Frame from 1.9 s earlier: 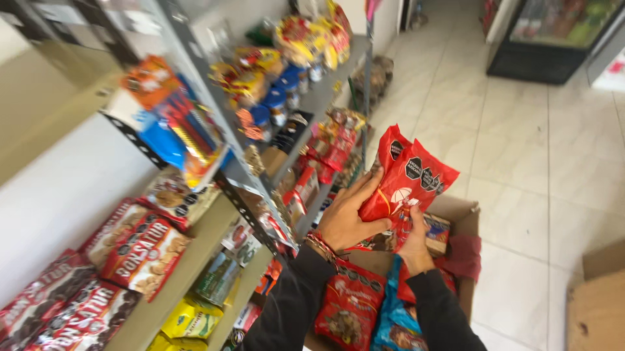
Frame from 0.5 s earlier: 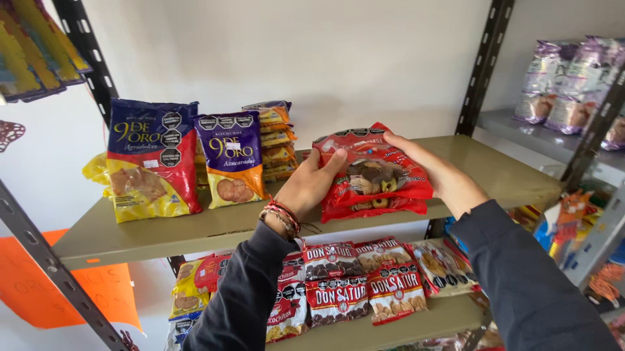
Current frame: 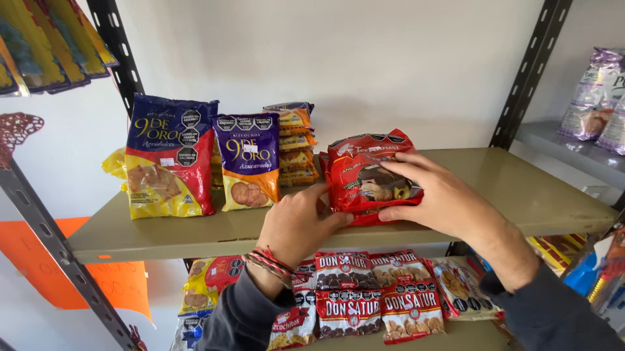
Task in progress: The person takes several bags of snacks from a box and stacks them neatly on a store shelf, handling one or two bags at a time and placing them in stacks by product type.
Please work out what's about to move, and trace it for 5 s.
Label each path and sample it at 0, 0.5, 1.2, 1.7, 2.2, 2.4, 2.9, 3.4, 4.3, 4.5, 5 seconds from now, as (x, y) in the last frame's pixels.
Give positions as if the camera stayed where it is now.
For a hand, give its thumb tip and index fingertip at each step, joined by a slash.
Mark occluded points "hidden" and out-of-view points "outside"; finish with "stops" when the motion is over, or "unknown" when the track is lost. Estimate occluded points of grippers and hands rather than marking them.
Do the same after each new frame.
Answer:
pair of red Terrabusi cookie bags: (371, 178) (358, 156) stops
left hand: (351, 219)/(329, 189) (347, 215)/(325, 207) (357, 220)/(343, 219) outside outside outside outside outside outside outside outside
right hand: (376, 215)/(382, 160) (360, 184)/(368, 142) (384, 194)/(426, 146) outside/(510, 325) outside outside outside outside outside outside outside

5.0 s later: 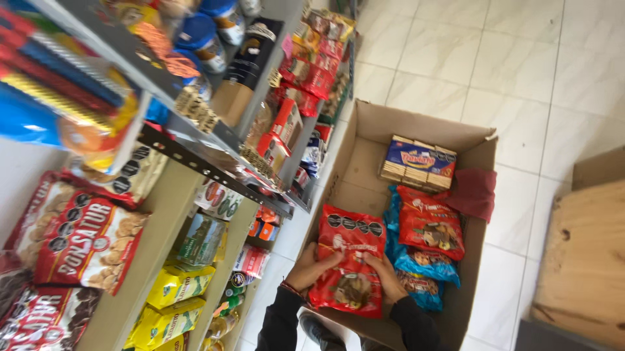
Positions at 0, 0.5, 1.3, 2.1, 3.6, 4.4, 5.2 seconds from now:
pair of red Terrabusi cookie bags: (350, 261) (355, 246) (248, 205) hidden hidden hidden hidden
left hand: (343, 254)/(337, 253) (350, 248)/(344, 221) (239, 181)/(244, 149) unknown
right hand: (365, 254)/(363, 249) (386, 229)/(382, 220) (246, 206)/(274, 139) unknown

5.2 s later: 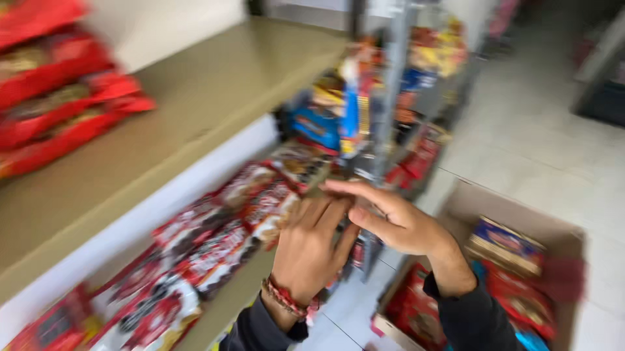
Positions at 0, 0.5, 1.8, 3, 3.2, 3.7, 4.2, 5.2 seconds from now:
pair of red Terrabusi cookie bags: (415, 307) (415, 307) (425, 309) (448, 258) (446, 249) (401, 215) (321, 134) outside
left hand: (357, 218)/(351, 206) (436, 303)/(434, 296) (427, 312)/(409, 301) (423, 239)/(427, 235) (425, 236)/(417, 231) (399, 225)/(366, 175) (264, 131)/(248, 89) outside
right hand: (353, 211)/(329, 184) (461, 312)/(453, 305) (436, 293)/(431, 300) (468, 267)/(484, 239) (466, 255)/(456, 239) (410, 219)/(398, 208) (353, 136)/(338, 138) outside

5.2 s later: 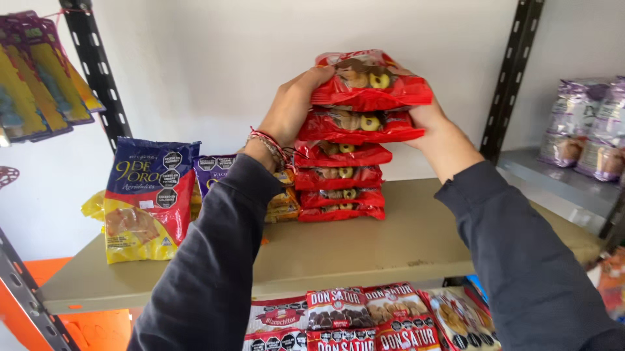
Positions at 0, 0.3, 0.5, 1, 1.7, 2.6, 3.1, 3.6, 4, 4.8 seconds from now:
pair of red Terrabusi cookie bags: (366, 98) (344, 109) (345, 110) (349, 112) (341, 118) stops
left hand: (331, 66)/(344, 79) (308, 72)/(318, 90) (305, 67)/(309, 86) (329, 145)/(301, 85) (334, 120)/(286, 71) outside outside outside outside outside
right hand: (389, 73)/(376, 99) (367, 70)/(356, 99) (372, 68)/(354, 93) (361, 135)/(378, 79) (379, 126)/(416, 77) outside outside outside outside outside

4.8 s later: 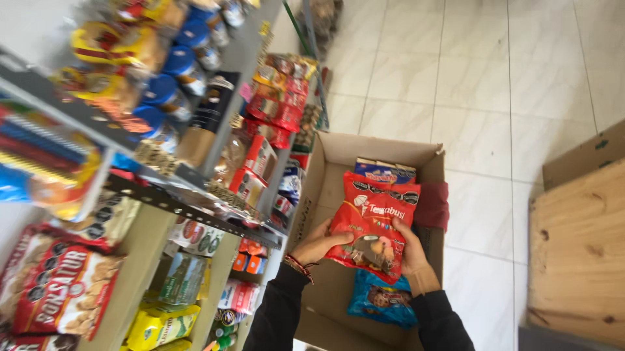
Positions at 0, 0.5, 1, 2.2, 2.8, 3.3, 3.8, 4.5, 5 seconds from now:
single red Terrabusi cookie bag: (373, 227) (289, 197) (40, 249) hidden hidden hidden hidden hidden hidden
pair of blue Diversión cookie bags: (381, 286) (381, 286) (381, 286) (381, 286) (381, 286) (381, 286) (381, 286) (381, 286) (381, 245)
left hand: (355, 233)/(349, 222) (248, 205)/(249, 182) outside unknown
right hand: (390, 211)/(379, 216) (320, 177)/(324, 161) (82, 166)/(112, 136) unknown

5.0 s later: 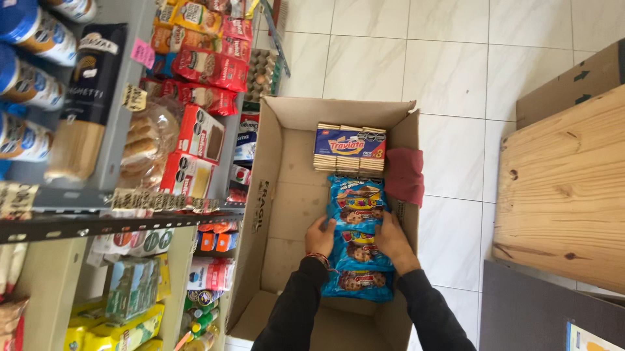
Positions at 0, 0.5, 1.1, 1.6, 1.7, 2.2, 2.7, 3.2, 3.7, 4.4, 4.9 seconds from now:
pair of blue Diversión cookie bags: (357, 216) (352, 225) (344, 241) (333, 234) (331, 238) (336, 243) (354, 247) (351, 237) (321, 251) (245, 292) outside
left hand: (334, 218)/(327, 214) (340, 238)/(335, 232) (338, 221)/(333, 238) (330, 225)/(326, 232) (324, 227)/(322, 231) (299, 213)/(321, 217) (323, 239)/(321, 226) (294, 234)/(301, 213) (327, 273)/(291, 207) (145, 320)/(168, 249) unknown
right hand: (375, 226)/(381, 210) (365, 198)/(385, 213) (342, 232)/(362, 222) (339, 233)/(346, 215) (338, 236)/(342, 219) (359, 230)/(360, 211) (383, 219)/(368, 214) (367, 215)/(357, 207) (349, 220)/(336, 208) (243, 335)/(272, 207) outside

